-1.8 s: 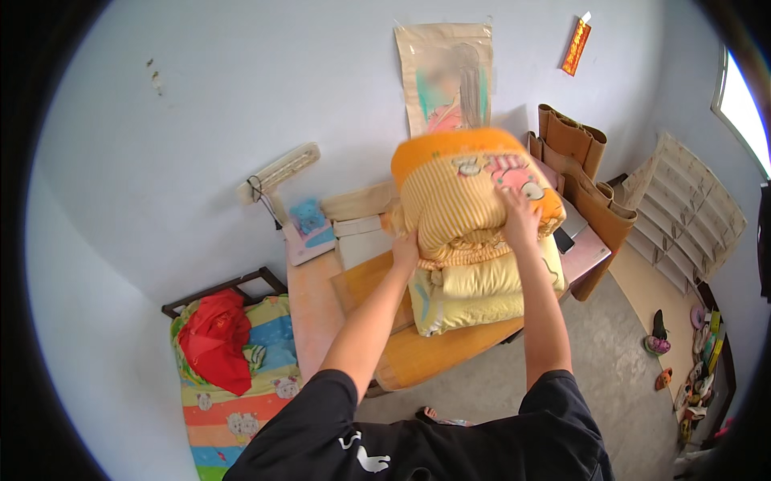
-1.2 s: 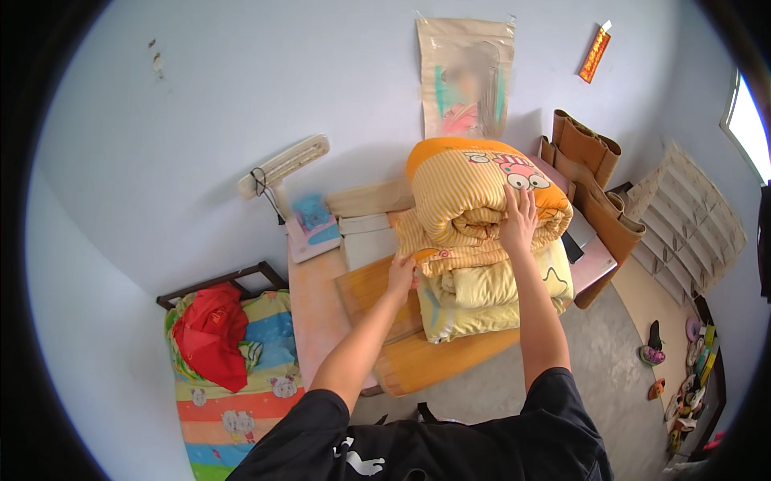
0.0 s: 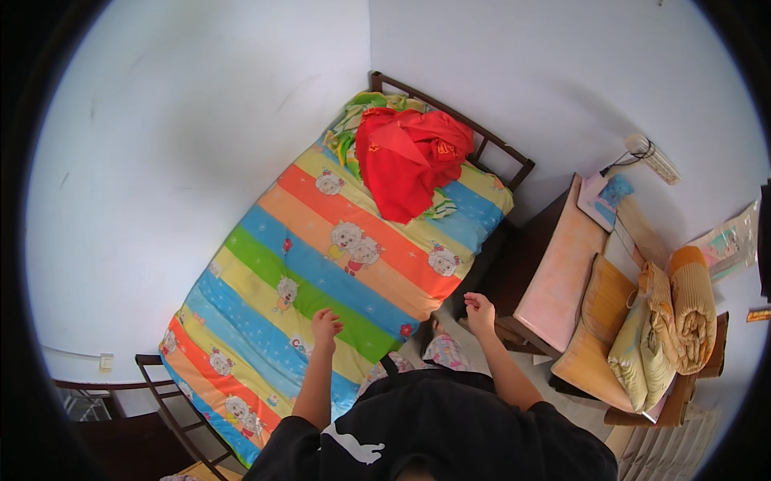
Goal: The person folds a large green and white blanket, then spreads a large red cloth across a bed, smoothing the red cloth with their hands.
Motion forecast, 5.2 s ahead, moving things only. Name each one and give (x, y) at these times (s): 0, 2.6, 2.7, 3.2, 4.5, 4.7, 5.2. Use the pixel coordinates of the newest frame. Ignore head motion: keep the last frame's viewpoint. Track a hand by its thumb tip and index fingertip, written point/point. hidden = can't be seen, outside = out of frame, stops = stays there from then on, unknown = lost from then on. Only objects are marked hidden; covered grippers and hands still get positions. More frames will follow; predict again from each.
green and white striped blanket: (352, 126) (382, 158) (383, 159) (378, 156) (358, 271) (381, 298) (443, 321)
left hand: (329, 313)/(330, 309) (337, 246)/(331, 247) (341, 245)/(336, 247) (369, 239)/(366, 241) (342, 320)/(355, 309) (409, 340)/(407, 318) (460, 345)/(463, 297)
right hand: (470, 305)/(466, 294) (402, 223)/(416, 215) (404, 223)/(419, 216) (387, 252)/(393, 257) (363, 354)/(352, 354) (424, 335)/(431, 310) (489, 365)/(481, 341)

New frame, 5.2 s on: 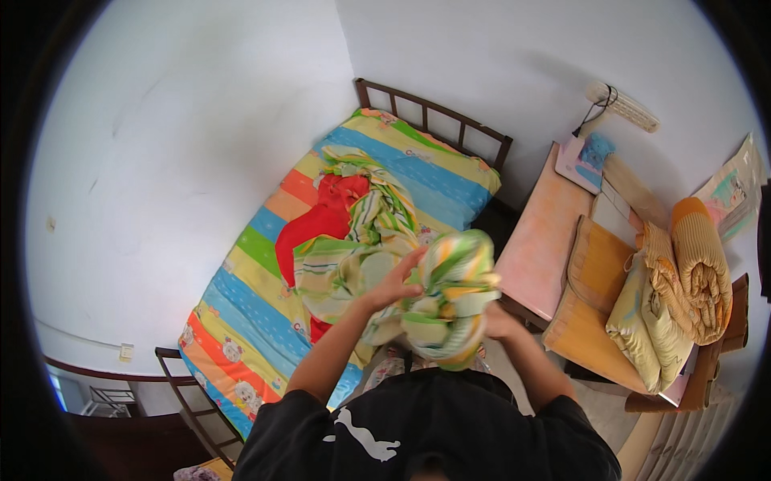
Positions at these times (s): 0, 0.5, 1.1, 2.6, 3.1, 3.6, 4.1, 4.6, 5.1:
green and white striped blanket: (416, 283) (581, 317) (472, 241) (622, 257) (601, 245) (604, 224) stops
large red floral cloth: (316, 228) (316, 228) (316, 228) (316, 228) (316, 228) (316, 228) (316, 228) (335, 237) (311, 243)
left hand: (423, 299)/(430, 257) (501, 297)/(495, 259) (428, 210)/(436, 209) (617, 264)/(620, 240) (419, 307)/(412, 294) (348, 325)/(340, 320) (310, 362)/(307, 361) (304, 322)/(305, 325) (274, 313)/(276, 312)
right hand: (455, 322)/(449, 299) (593, 339)/(581, 322) (483, 295)/(508, 257) (646, 296)/(637, 286) (586, 275)/(601, 271) (453, 269)/(451, 264) (391, 278)/(394, 274) (327, 263)/(330, 263) (338, 301)/(330, 285)

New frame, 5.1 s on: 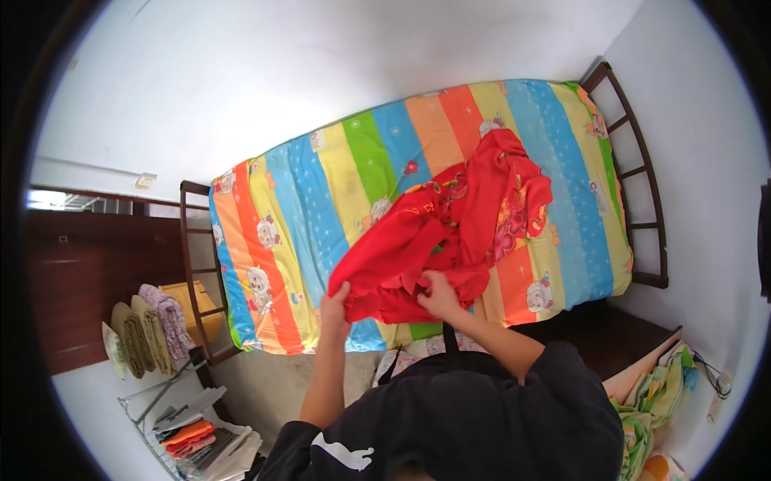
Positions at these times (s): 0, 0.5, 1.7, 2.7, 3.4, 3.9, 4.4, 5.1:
large red floral cloth: (446, 240) (305, 314) (328, 351) (289, 332) (258, 380) (309, 324) (313, 222) (331, 289)
left hand: (345, 282)/(347, 274) (179, 315)/(186, 302) (239, 291)/(234, 271) (189, 332)/(183, 324) (206, 418)/(203, 405) (225, 312)/(228, 297) (242, 304)/(236, 297) (292, 353)/(291, 351)
right hand: (419, 295)/(423, 272) (394, 247)/(385, 233) (711, 244)/(706, 216) (438, 285)/(431, 271) (370, 284)/(367, 276) (524, 149)/(510, 141) (476, 250)/(480, 242) (464, 329)/(465, 323)

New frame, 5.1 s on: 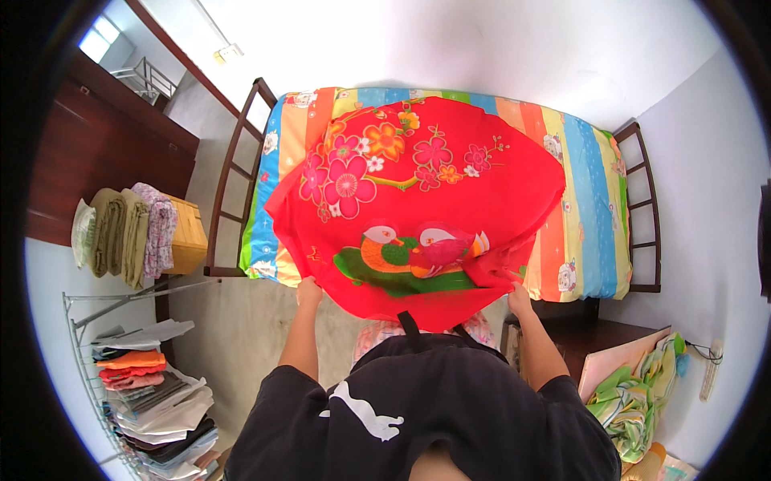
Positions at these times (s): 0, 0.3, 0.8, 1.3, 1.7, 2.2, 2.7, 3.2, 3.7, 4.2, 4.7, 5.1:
large red floral cloth: (416, 210) (423, 216) (460, 224) (462, 212) (475, 240) (441, 230) (448, 229) (449, 246) (451, 213) (464, 212) stops
left hand: (319, 285)/(316, 284) (324, 316)/(323, 314) (360, 289)/(359, 297) (350, 233)/(375, 237) (442, 215)/(460, 228) (403, 255)/(387, 241) (372, 272)/(373, 251) (420, 250)/(419, 234) (409, 218)/(417, 207) (435, 217)/(443, 207) (428, 207)/(437, 199) (427, 200)/(435, 192)
right hand: (509, 289)/(507, 285) (511, 303)/(510, 300) (544, 246)/(544, 243) (524, 235)/(505, 235) (443, 253)/(445, 245) (458, 189)/(443, 195) (495, 148)/(496, 165) (457, 179)/(458, 205) (464, 227)/(464, 221) (466, 270)/(478, 261) (484, 265)/(484, 261) (475, 276)/(479, 264)

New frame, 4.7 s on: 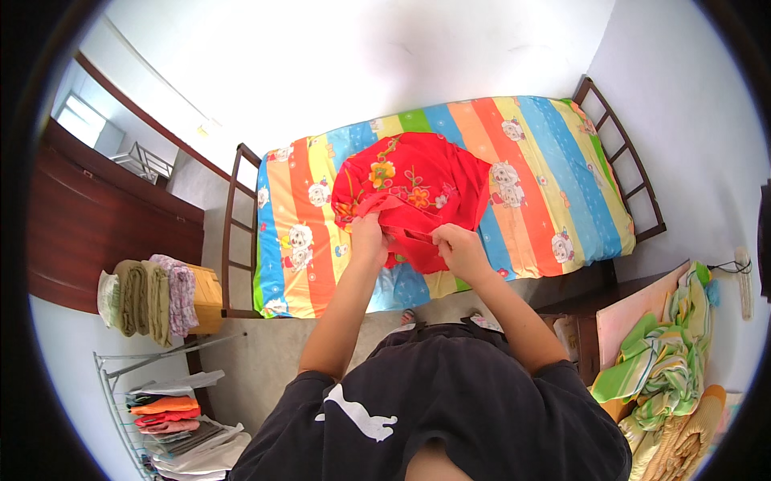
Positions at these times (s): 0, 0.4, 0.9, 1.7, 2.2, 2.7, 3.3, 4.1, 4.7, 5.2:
left hand: (377, 204)/(384, 196) (374, 199)/(380, 190) (372, 203)/(380, 201) (469, 246)/(444, 236) (459, 245)/(460, 236) (419, 244)/(431, 250) (416, 256)/(420, 255) (414, 236)/(413, 231) (390, 232)/(389, 228) (347, 252)/(349, 251)
right hand: (441, 241)/(439, 237) (433, 252)/(433, 240) (435, 243)/(443, 241) (479, 214)/(472, 220) (500, 213)/(491, 217) (451, 247)/(458, 229) (439, 239)/(441, 233) (431, 237)/(435, 231) (415, 237)/(418, 227) (397, 249)/(396, 235)

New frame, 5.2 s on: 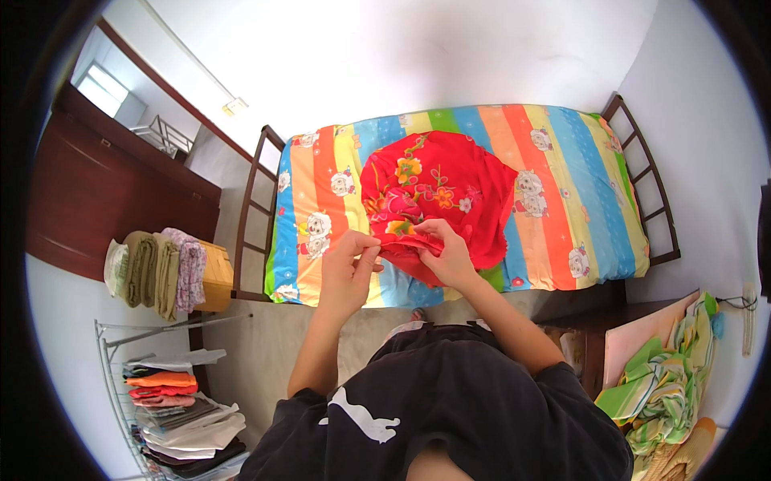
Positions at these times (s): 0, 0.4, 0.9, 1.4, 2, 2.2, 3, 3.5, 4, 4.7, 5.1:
large red floral cloth: (436, 202) (422, 203) (423, 204) (427, 225) (419, 215) (420, 217) (433, 212) (416, 204) (411, 203) (441, 207) (456, 212)
left hand: (375, 247)/(377, 246) (318, 247)/(318, 245) (307, 233)/(305, 230) (298, 265)/(297, 262) (332, 292)/(328, 288) (334, 288)/(334, 284) (377, 245)/(376, 243) (430, 237)/(433, 233) (436, 229)/(432, 226) (492, 263)/(489, 251) (452, 259)/(456, 253)
right hand: (423, 248)/(423, 234) (473, 222)/(468, 209) (532, 212)/(534, 201) (512, 311)/(511, 306) (381, 283)/(383, 275) (405, 265)/(405, 263) (419, 258)/(424, 249) (437, 244)/(444, 229) (475, 234)/(484, 231) (582, 264)/(590, 265) (606, 281)/(612, 283)

